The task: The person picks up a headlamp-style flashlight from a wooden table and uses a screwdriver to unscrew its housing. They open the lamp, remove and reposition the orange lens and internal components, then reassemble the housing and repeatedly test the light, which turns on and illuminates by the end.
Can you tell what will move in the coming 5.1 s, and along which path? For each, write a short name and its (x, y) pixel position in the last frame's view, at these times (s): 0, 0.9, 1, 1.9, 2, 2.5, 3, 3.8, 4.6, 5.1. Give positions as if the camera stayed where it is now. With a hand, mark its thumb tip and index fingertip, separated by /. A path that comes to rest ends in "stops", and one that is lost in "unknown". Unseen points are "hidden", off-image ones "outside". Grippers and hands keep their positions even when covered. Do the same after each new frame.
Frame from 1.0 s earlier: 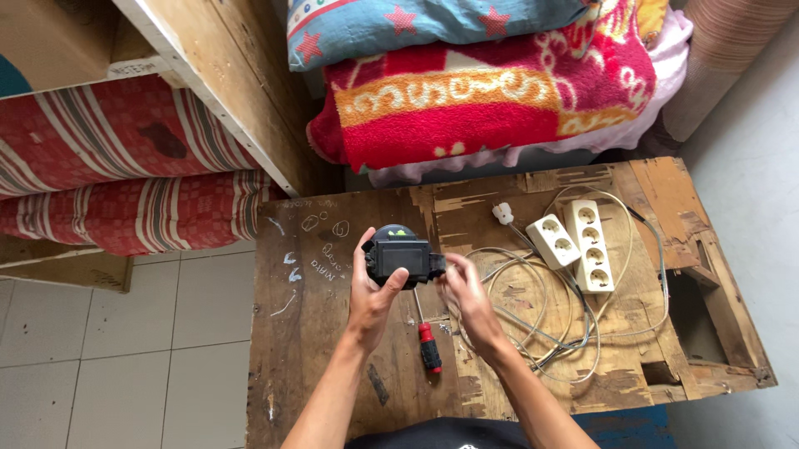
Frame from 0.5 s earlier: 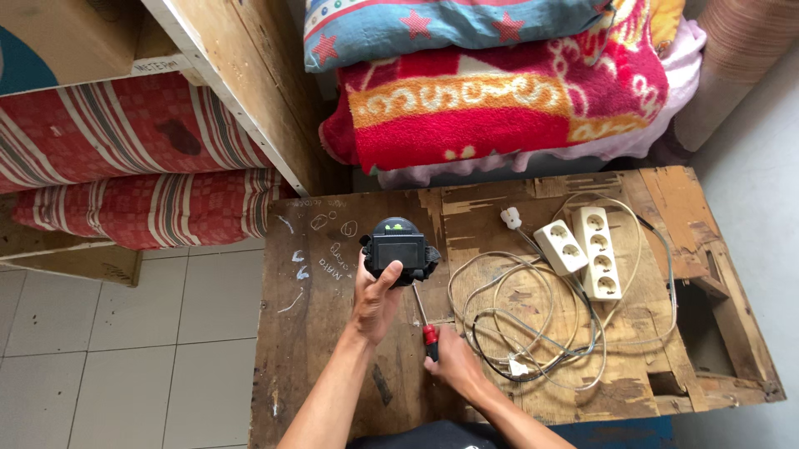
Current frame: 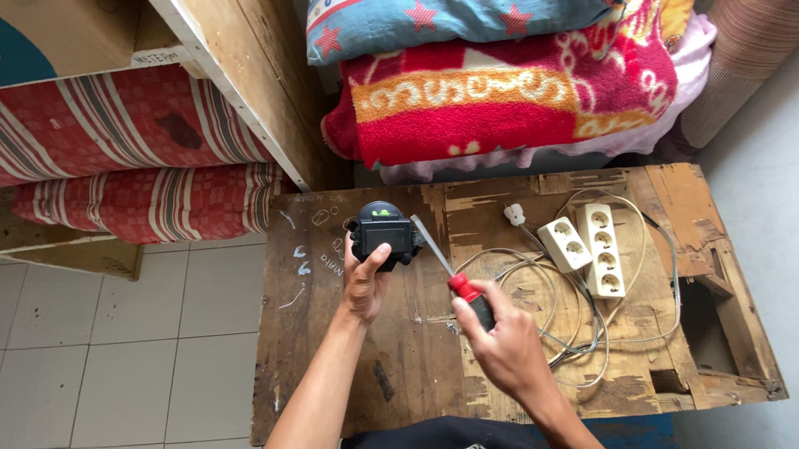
black headlamp flashlight: (383, 234) (376, 235) (377, 233) (371, 240) (368, 240) (352, 244) (343, 227) (419, 251) (458, 264) (463, 264)
red and black screwdriver: (458, 282) (464, 283) (466, 281) (442, 273) (440, 273) (470, 259) (442, 320) (443, 330) stops
left hand: (387, 247)/(372, 218) (401, 262)/(356, 213) (402, 262)/(359, 211) (385, 255)/(348, 220) (381, 256)/(347, 223) (355, 250)/(341, 230) (315, 225)/(340, 213) (426, 281)/(397, 224) (440, 261)/(434, 228) (456, 285)/(439, 235)
right hand: (461, 305)/(464, 295) (471, 295)/(471, 294) (472, 289)/(467, 301) (447, 306)/(465, 276) (448, 301)/(463, 275) (499, 283)/(508, 262) (456, 330)/(462, 308) (473, 277)/(459, 273) (481, 282)/(473, 246) (489, 279)/(475, 250)

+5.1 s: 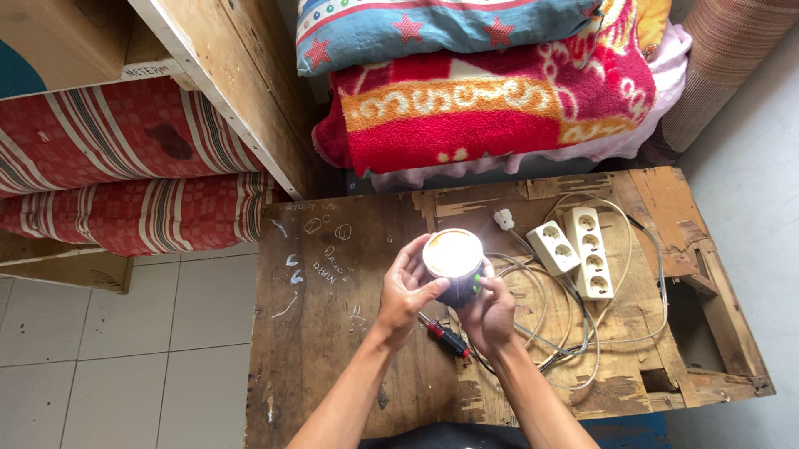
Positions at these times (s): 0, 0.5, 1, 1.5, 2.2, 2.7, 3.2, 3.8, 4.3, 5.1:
black headlamp flashlight: (454, 264) (465, 277) (463, 277) (456, 284) (446, 270) (442, 278) (446, 292) (475, 313) (488, 310) (461, 275)
left hand: (448, 285)/(431, 237) (460, 311)/(445, 256) (458, 310)/(448, 254) (450, 315)/(440, 258) (418, 289)/(423, 247) (404, 265)/(446, 259) (415, 289)/(456, 288) (442, 314)/(485, 324) (453, 310)/(488, 319) (458, 308)/(440, 250)
right hand: (481, 279)/(467, 251) (486, 270)/(463, 249) (480, 263)/(459, 250) (477, 276)/(467, 253) (452, 290)/(472, 252) (427, 300)/(467, 272) (432, 307)/(459, 272) (468, 325)/(482, 284) (481, 328)/(496, 281) (450, 311)/(460, 264)

